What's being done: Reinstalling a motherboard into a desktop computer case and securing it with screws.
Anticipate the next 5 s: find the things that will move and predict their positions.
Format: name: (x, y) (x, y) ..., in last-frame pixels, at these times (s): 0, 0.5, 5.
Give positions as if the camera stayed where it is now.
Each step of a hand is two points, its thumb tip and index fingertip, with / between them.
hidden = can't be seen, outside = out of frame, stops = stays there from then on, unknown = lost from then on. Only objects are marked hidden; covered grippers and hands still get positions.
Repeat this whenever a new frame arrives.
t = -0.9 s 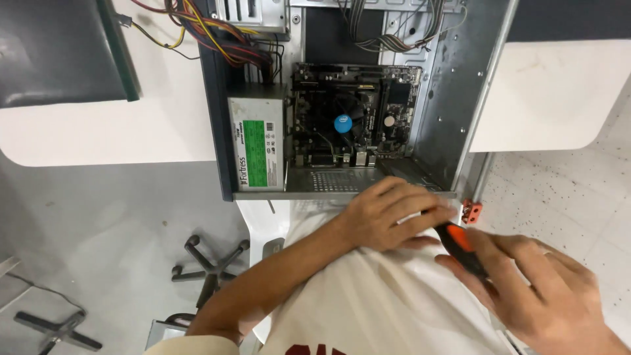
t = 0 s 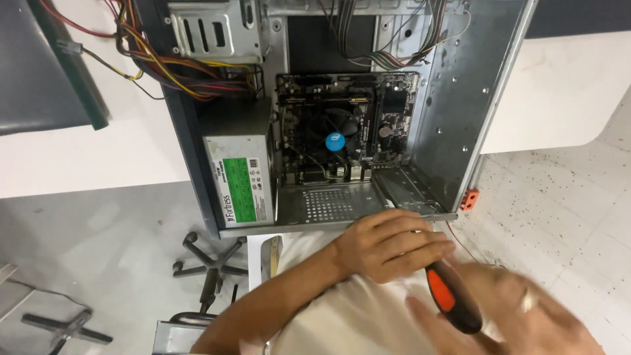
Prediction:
left hand: (435, 256)/(450, 247) (439, 265)/(451, 253) (484, 237)/(485, 223)
right hand: (430, 322)/(434, 274) (428, 311)/(448, 287) unknown

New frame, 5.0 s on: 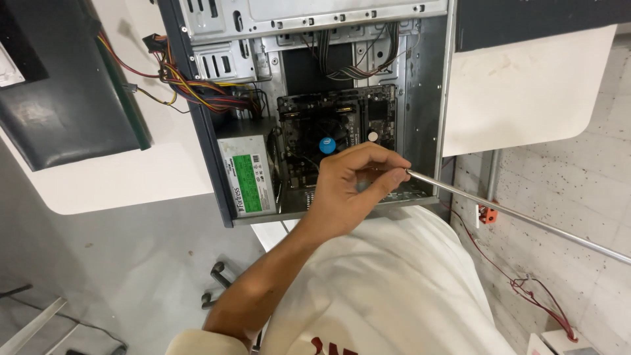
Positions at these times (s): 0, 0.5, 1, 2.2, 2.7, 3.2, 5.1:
long screwdriver with orange and black handle: hidden hidden (537, 232) (443, 210) (438, 220) (435, 221) (585, 170)
left hand: (404, 174)/(405, 165) (404, 174)/(405, 162) (366, 92)/(360, 97) (379, 116)/(365, 115) (432, 224)/(440, 198) (414, 205)/(424, 197) (335, 237)/(336, 219)

